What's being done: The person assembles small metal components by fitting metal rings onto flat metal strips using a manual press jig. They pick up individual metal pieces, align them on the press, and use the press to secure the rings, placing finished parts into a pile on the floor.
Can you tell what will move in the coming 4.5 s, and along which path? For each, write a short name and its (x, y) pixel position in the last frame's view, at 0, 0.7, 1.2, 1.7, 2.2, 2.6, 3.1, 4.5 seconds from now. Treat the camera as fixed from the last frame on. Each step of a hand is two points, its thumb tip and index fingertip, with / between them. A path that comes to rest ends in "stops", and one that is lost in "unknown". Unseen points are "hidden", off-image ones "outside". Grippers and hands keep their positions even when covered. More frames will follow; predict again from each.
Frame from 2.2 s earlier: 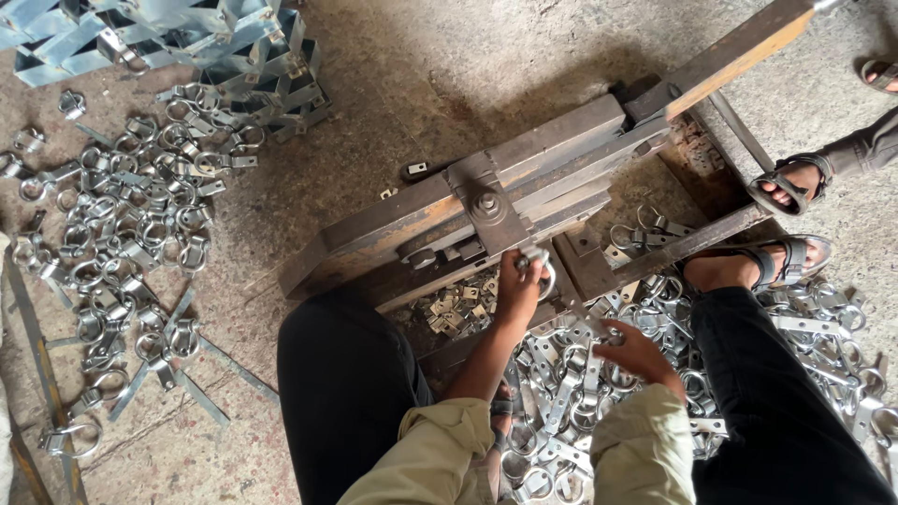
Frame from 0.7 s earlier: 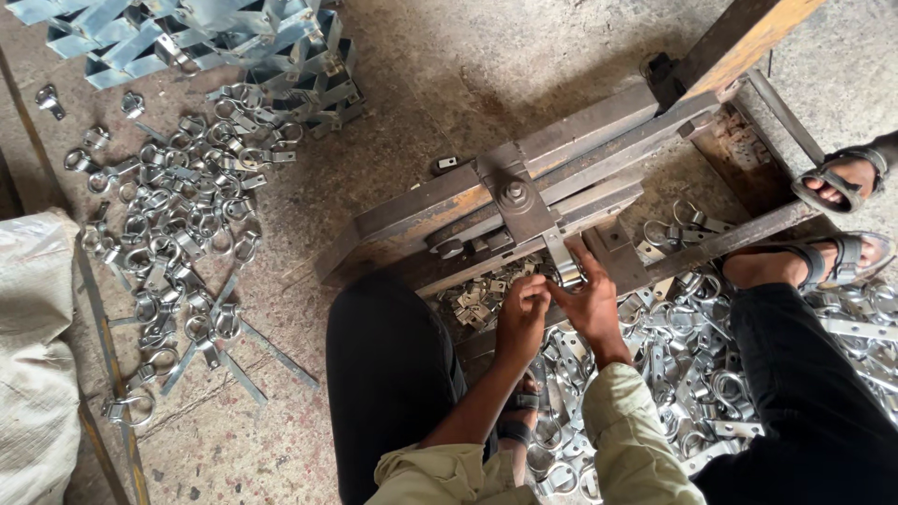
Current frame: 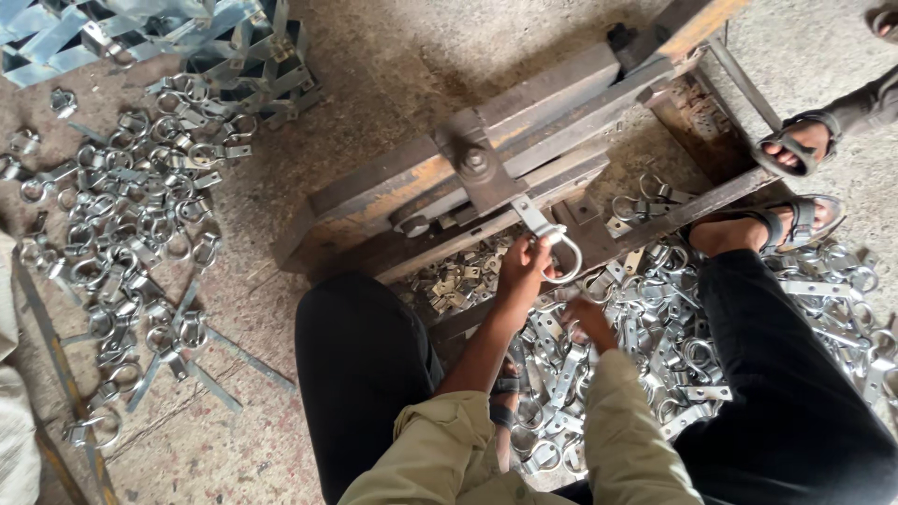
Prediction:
metal ring clamp with flat strip: (549, 236) (530, 227) (537, 212) (559, 225) (540, 230) (539, 229) (533, 226) (239, 177)
metal ring clamp with flat strip: hidden hidden hidden (575, 314) (578, 345) (558, 320) (596, 238) (535, 234)
left hand: (546, 242)/(552, 239) (538, 231)/(544, 235) (548, 221)/(547, 220) (558, 232)/(561, 230) (520, 219)/(529, 215) (520, 218)/(529, 217) (521, 216)/(524, 210) (542, 251)/(539, 244)
right hand: (558, 316)/(562, 300) (522, 380)/(524, 369) (520, 393)/(520, 384) (559, 332)/(555, 328) (558, 334)/(556, 332) (559, 340)/(560, 338) (589, 275)/(602, 249) (535, 249)/(541, 212)

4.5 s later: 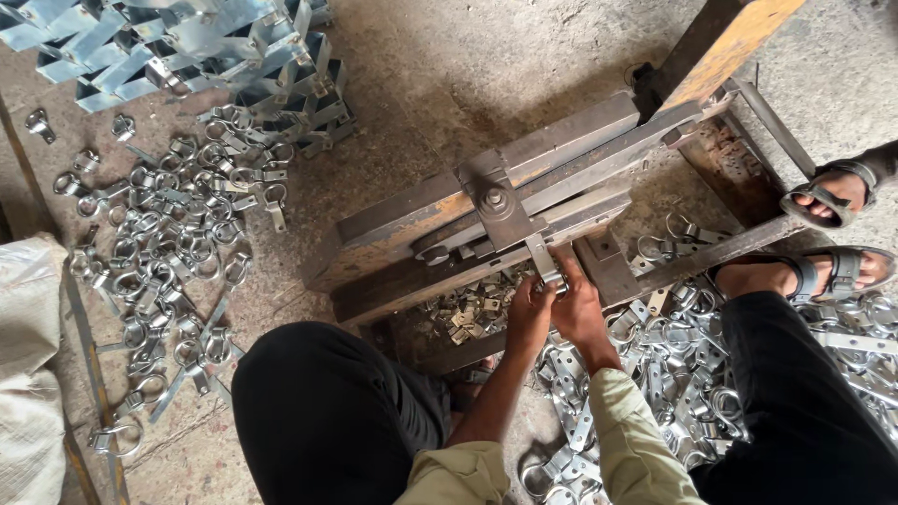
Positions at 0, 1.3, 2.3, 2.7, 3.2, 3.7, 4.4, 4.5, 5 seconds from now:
metal ring clamp with flat strip: (546, 267) (558, 271) (560, 255) (549, 266) (545, 264) (548, 255) (534, 262) (530, 269) (186, 229)
metal ring clamp with flat strip: hidden hidden hidden hidden (588, 370) (619, 318) (636, 281) (631, 279) (566, 250)
left hand: (552, 284)/(550, 277) (559, 273)/(558, 275) (554, 257)/(558, 251) (540, 256)/(545, 250) (535, 252)/(540, 247) (539, 246)/(542, 244) (530, 256)/(530, 250) (534, 264)/(531, 261) (247, 283)/(193, 284)
right hand: (545, 280)/(552, 246) (563, 349)/(599, 332) (592, 375)/(603, 358) (582, 369)/(590, 371) (581, 364)/(587, 376) (616, 341)/(617, 306) (655, 276)/(636, 262) (640, 281)/(632, 263) (549, 278)/(571, 246)

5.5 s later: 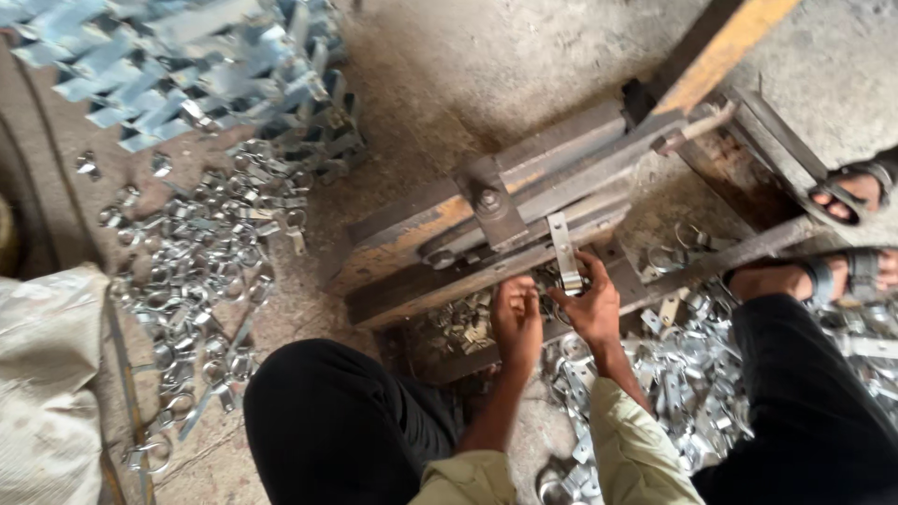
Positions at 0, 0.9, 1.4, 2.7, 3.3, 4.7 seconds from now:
metal ring clamp with flat strip: (567, 262) (553, 278) (559, 285) (554, 280) (555, 274) (320, 232)
metal ring clamp with flat strip: hidden hidden hidden hidden (626, 319) (585, 266)
left hand: (533, 290)/(530, 285) (558, 296)/(557, 290) (563, 290)/(560, 282) (547, 268)/(543, 261) (550, 263)/(550, 262) (339, 271)/(310, 248)
right hand: (552, 289)/(577, 253) (556, 319)/(561, 267) (589, 356)/(615, 332) (567, 390)/(599, 358) (612, 328)/(615, 314) (568, 297)/(592, 263)

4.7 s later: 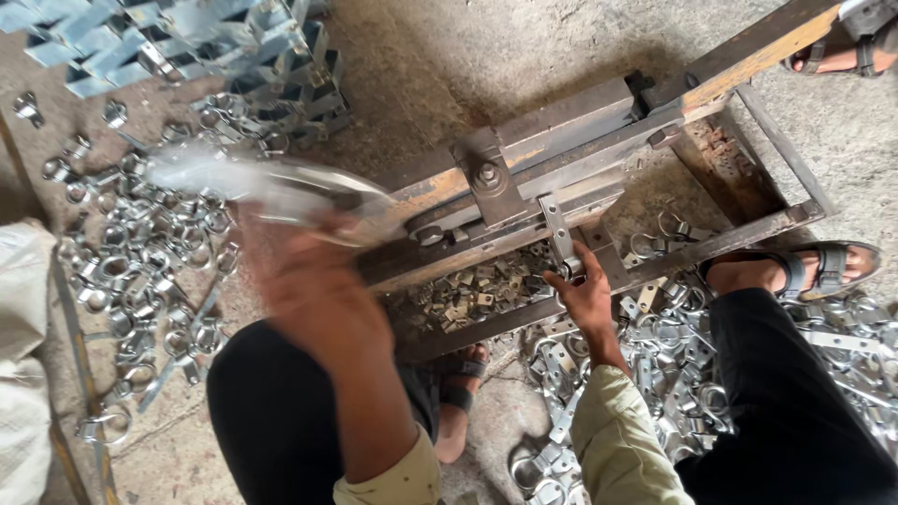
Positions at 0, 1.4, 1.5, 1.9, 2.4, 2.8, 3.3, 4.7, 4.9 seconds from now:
metal ring clamp with flat strip: (563, 245) (541, 261) (542, 262) (539, 272) (544, 271) (545, 269) (549, 265) (538, 265) (535, 259)
metal ring clamp with flat strip: hidden hidden hidden hidden hidden hidden hidden (588, 347) (604, 328)
left hand: (310, 240)/(277, 214) (552, 280)/(546, 271) (552, 282)/(543, 273) (543, 276)/(540, 272) (549, 268)/(544, 270) (549, 269)/(546, 270) (550, 269)/(552, 263) (532, 250)/(530, 248) (531, 245)/(529, 244)
right hand: (545, 276)/(569, 242) (541, 280)/(551, 251) (542, 280)/(551, 249) (583, 300)/(580, 255) (553, 377)/(564, 354) (548, 384)/(557, 365) (622, 336)/(615, 333) (569, 359)/(598, 339) (595, 342)/(598, 326)

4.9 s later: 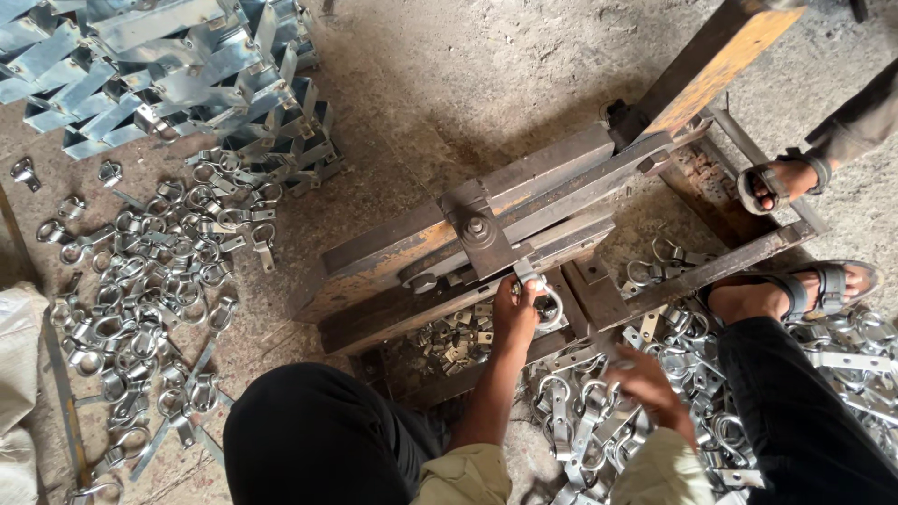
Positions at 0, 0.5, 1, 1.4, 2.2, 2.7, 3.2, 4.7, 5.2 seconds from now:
metal ring clamp with flat strip: (537, 292) (536, 322) (95, 292) hidden hidden hidden hidden hidden hidden
metal ring clamp with flat strip: (612, 358) (611, 298) (556, 274) (547, 287) (547, 304) (549, 291) (545, 289) stops
metal ring clamp with flat strip: hidden hidden hidden hidden hidden hidden hidden (639, 308) (617, 265)
left hand: (532, 278)/(531, 276) (542, 324)/(536, 320) (211, 321)/(201, 296) (535, 306)/(535, 307) (547, 304)/(549, 301) (548, 300)/(548, 288) (540, 282)/(541, 271) (535, 271)/(538, 267) (539, 272)/(541, 267)
right hand: (603, 373)/(606, 356) (604, 320)/(607, 301) (541, 300)/(570, 269) (537, 311)/(556, 270) (631, 313)/(634, 293) (533, 415)/(560, 393) (584, 377)/(584, 377) (631, 319)/(631, 293) (605, 294)/(619, 258)

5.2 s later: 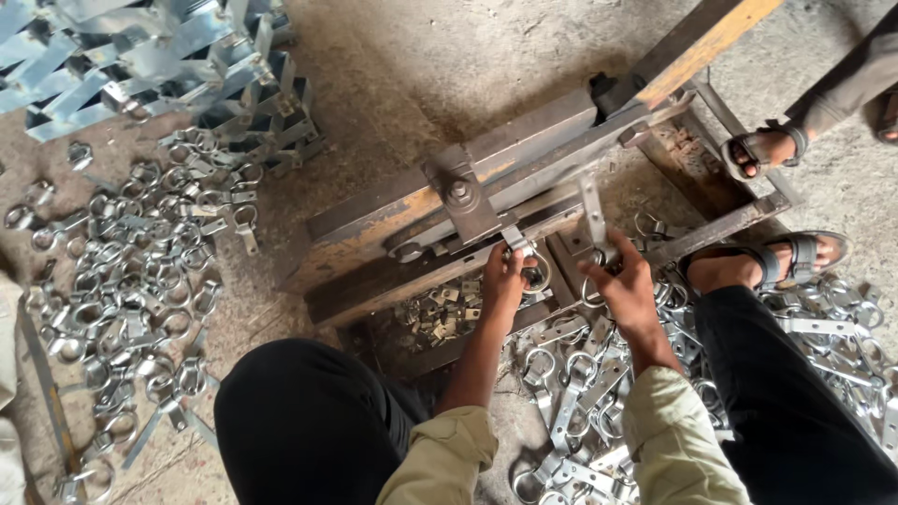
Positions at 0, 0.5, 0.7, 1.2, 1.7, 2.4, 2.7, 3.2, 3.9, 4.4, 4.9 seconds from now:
metal ring clamp with flat strip: (525, 260) (507, 279) (509, 306) (90, 228) hidden hidden hidden hidden hidden hidden hidden
metal ring clamp with flat strip: (596, 236) (555, 245) (556, 245) (534, 249) (527, 257) (527, 247) (529, 248) (578, 266) (535, 256) (522, 261) (524, 252)
manual lever press with steel frame: (505, 201) (505, 201) (505, 201) (505, 201) (505, 201) (513, 189) (515, 188) (514, 180) (519, 215) stops
left hand: (521, 247)/(522, 242) (511, 269)/(511, 268) (530, 307)/(520, 294) (236, 271)/(165, 265) (347, 190)/(340, 204) (338, 183)/(327, 194) (330, 183)/(321, 194) (322, 169)/(303, 181) (318, 231)/(329, 249) (316, 232)/(329, 241) (324, 224)/(334, 235)
right hand: (585, 264)/(599, 229) (542, 280)/(556, 243) (547, 280)/(569, 246) (519, 278)/(542, 239) (514, 285)/(533, 239) (517, 272)/(528, 228) (521, 277)/(534, 234) (569, 279)/(582, 252) (520, 278)/(539, 250) (505, 280)/(522, 245) (512, 271)/(527, 236)

